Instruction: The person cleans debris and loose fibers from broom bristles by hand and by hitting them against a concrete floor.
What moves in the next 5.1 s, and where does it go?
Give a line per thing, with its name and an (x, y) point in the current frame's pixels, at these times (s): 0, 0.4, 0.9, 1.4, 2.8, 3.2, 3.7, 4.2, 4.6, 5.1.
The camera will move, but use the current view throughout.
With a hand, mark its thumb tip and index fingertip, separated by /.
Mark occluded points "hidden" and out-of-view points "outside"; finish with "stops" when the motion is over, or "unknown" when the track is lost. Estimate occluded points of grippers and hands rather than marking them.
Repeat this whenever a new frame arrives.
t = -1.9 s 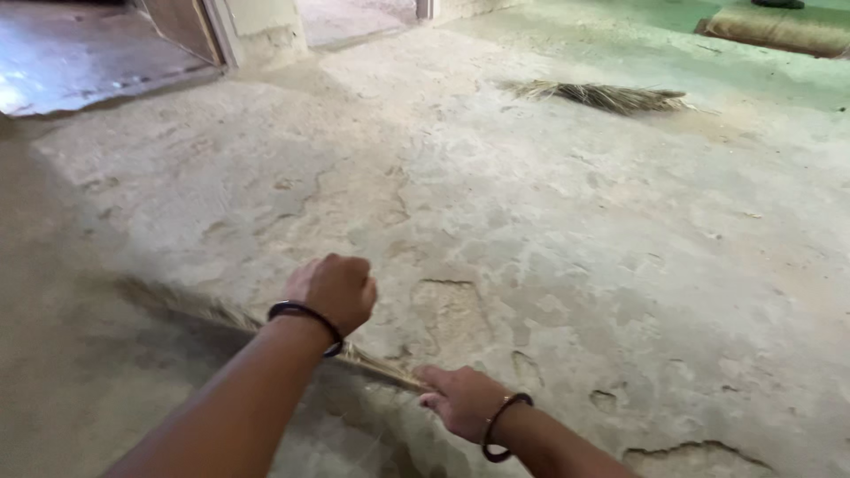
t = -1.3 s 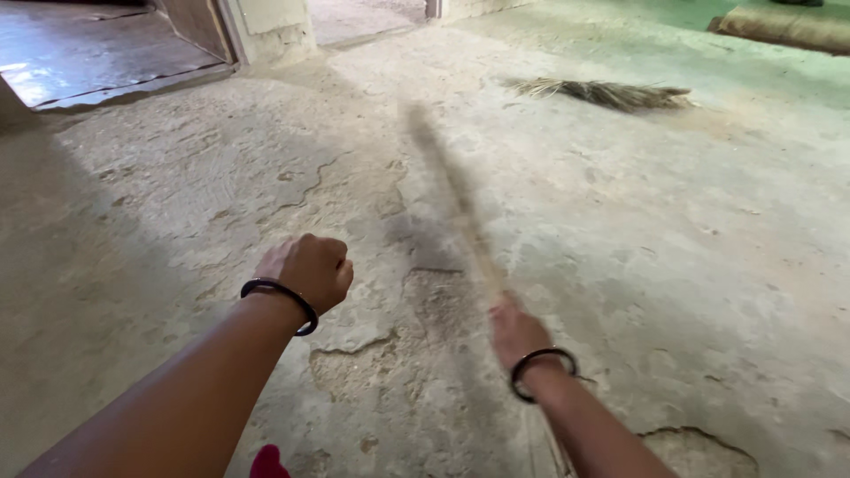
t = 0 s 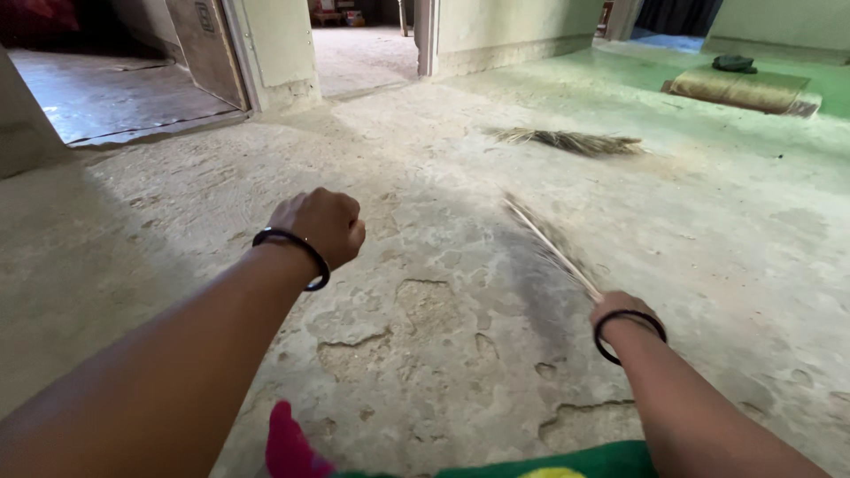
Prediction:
dried palm-frond broom: (555, 250) (462, 280) (557, 242) (574, 290) (315, 341) (370, 283) (379, 302) (394, 269) (421, 248) (440, 268)
left hand: (357, 226)/(347, 233) (400, 189)/(388, 199) (440, 228)/(430, 234) (470, 223)/(462, 228) (466, 254)/(467, 266) (454, 252)/(461, 265) (461, 263)/(466, 277) (461, 269)/(463, 275) (438, 276)/(439, 281) (427, 295)/(427, 303)
right hand: (601, 309)/(606, 313) (527, 311)/(539, 314) (599, 351)/(602, 334) (650, 405)/(652, 397) (460, 368)/(467, 375) (464, 370)/(471, 374) (452, 358)/(455, 363) (452, 357)/(455, 358) (463, 341)/(466, 332) (476, 342)/(481, 332)

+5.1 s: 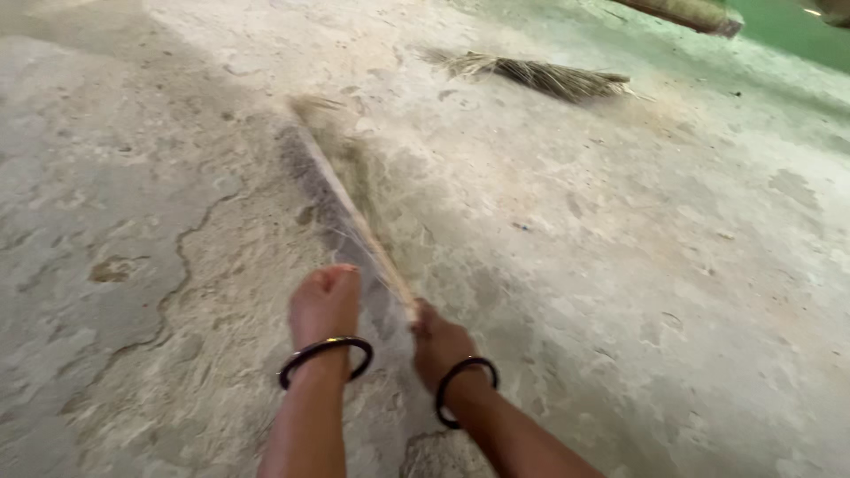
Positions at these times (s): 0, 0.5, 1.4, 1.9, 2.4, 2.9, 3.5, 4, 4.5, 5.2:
dried palm-frond broom: (359, 212) (376, 192) (528, 229) (443, 275) (450, 271) (382, 281) (497, 245) (559, 251) (599, 273) (720, 315)
left hand: (352, 271)/(348, 276) (339, 272)/(335, 273) (383, 262)/(378, 267) (401, 334)/(385, 317) (378, 390)/(357, 304) (367, 388)/(345, 313) (374, 396)/(356, 322) (364, 388)/(341, 317) (435, 324)/(422, 297) (496, 310)/(491, 273)
right hand: (419, 326)/(420, 306) (441, 303)/(440, 281) (578, 341)/(576, 336) (572, 391)/(566, 369) (580, 411)/(572, 379) (525, 413)/(514, 378) (574, 407)/(565, 379) (607, 370)/(612, 351) (706, 418)/(708, 419) (809, 451)/(802, 454)

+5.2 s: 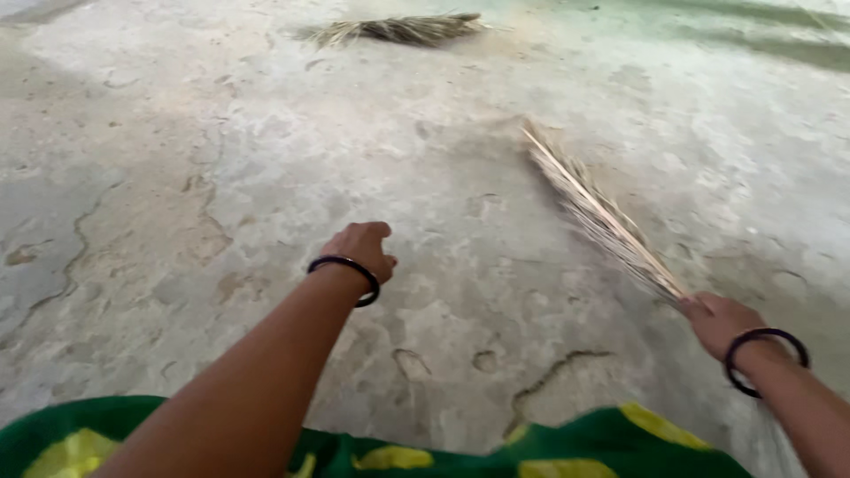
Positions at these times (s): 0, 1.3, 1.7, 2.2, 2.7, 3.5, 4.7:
dried palm-frond broom: (604, 219) (541, 287) (562, 198) (576, 185) (707, 256) (729, 402) (319, 265)
left hand: (392, 261)/(384, 233) (525, 211)/(524, 189) (507, 186)/(505, 170) (487, 195)/(488, 179) (464, 219)/(463, 210) (465, 262)/(468, 253) (406, 212)/(403, 207)
right hand: (688, 305)/(689, 311) (686, 369)/(686, 377) (626, 296)/(622, 302) (618, 278)/(621, 299) (663, 335)/(627, 334) (615, 378)/(593, 371) (486, 330)/(508, 344)

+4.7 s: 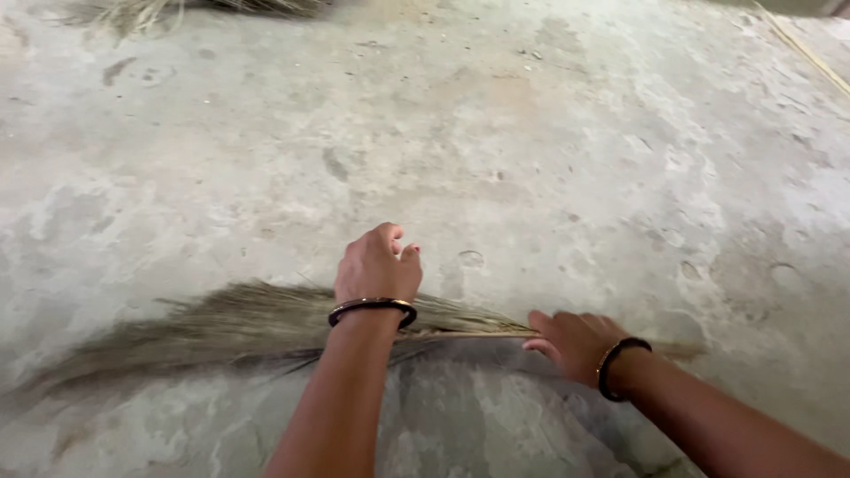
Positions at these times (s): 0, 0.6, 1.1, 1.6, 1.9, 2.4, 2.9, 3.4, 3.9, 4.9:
dried palm-frond broom: (305, 329) (174, 323) (339, 150) (476, 125) (456, 192) (458, 241) (655, 164) (595, 186) (589, 166) (536, 200)
left hand: (412, 249)/(397, 237) (400, 209)/(382, 200) (392, 212)/(373, 201) (419, 219)/(404, 207) (422, 226)/(415, 216) (445, 240)/(436, 229) (455, 252)/(448, 240) (465, 247)/(457, 236) (464, 250)/(457, 238) (477, 264)/(468, 249)
right hand: (532, 339)/(550, 338) (430, 330)/(425, 319) (471, 232)/(460, 208) (569, 232)/(566, 231) (620, 298)/(617, 297) (629, 323)/(638, 324) (660, 245)/(634, 266) (588, 245)/(577, 251) (628, 265)/(617, 300) (658, 314)/(671, 326)

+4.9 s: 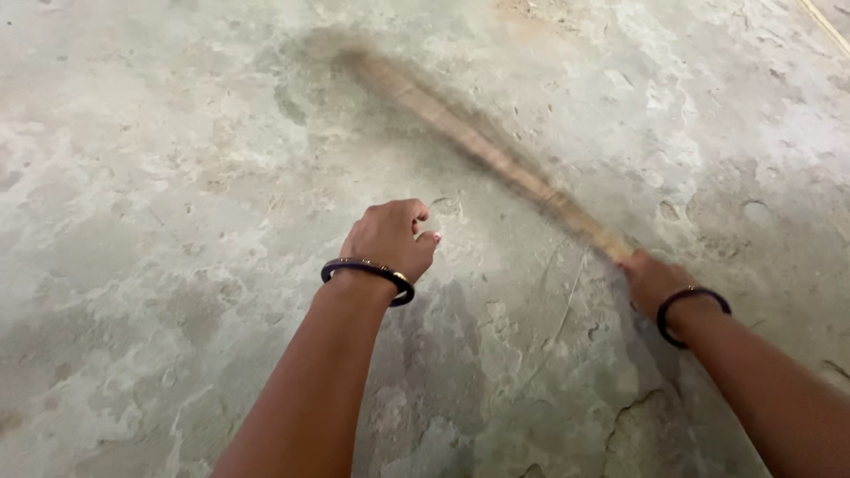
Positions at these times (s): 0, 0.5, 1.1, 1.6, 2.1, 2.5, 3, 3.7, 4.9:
dried palm-frond broom: (491, 153) (723, 201) (784, 290) (629, 142) (374, 177) (477, 42) (432, 10) outside outside
left hand: (431, 238)/(420, 221) (424, 238)/(413, 220) (431, 239)/(420, 220) (435, 240)/(424, 222) (435, 235)/(421, 220) (433, 217)/(420, 203) (412, 180)/(400, 170) (317, 29)/(297, 20) (60, 83)/(26, 40)
right hand: (617, 263)/(629, 273) (654, 249)/(631, 268) (717, 288)/(700, 284) (607, 204)/(602, 225) (576, 247)/(583, 244) (585, 167)/(589, 176) (568, 135)/(564, 145) outside (271, 14)/(304, 21)

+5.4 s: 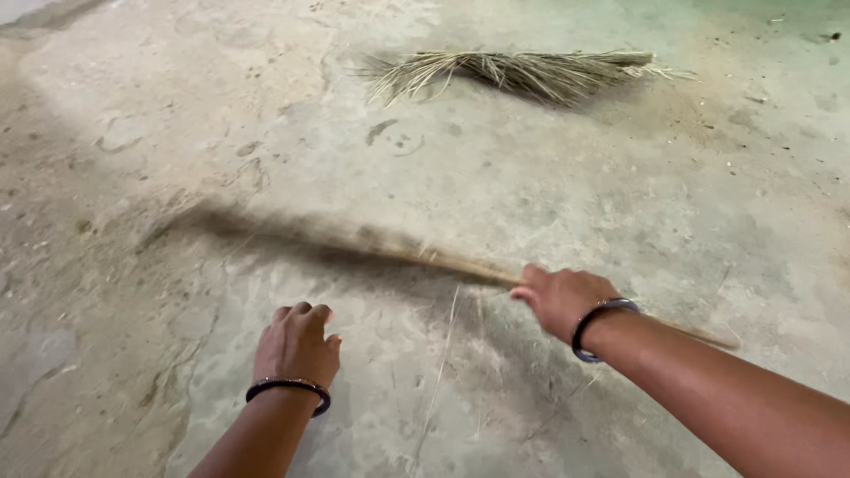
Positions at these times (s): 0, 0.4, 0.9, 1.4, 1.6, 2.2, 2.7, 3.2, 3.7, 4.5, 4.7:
dried palm-frond broom: (385, 248) (348, 240) (337, 224) (366, 182) (380, 185) (356, 201) (341, 200) (264, 212) (321, 194) (219, 267) (171, 292)
left hand: (334, 335)/(326, 314) (360, 321)/(323, 289) (360, 335)/(300, 278) (357, 331)/(333, 247) (390, 327)/(317, 249) (419, 360)/(323, 291) (379, 366)/(295, 287) (316, 361)/(288, 322) (303, 397)/(247, 334) (239, 475)/(196, 386) outside/(154, 427)
right hand: (512, 290)/(536, 294) (479, 287)/(497, 291) (478, 274)/(490, 275) (483, 253)/(478, 224) (494, 251)/(491, 225) (499, 272)/(491, 246) (475, 280)/(473, 255) (386, 254)/(387, 243) (429, 248)/(421, 223) (360, 276)/(345, 245) (321, 301)/(306, 269)

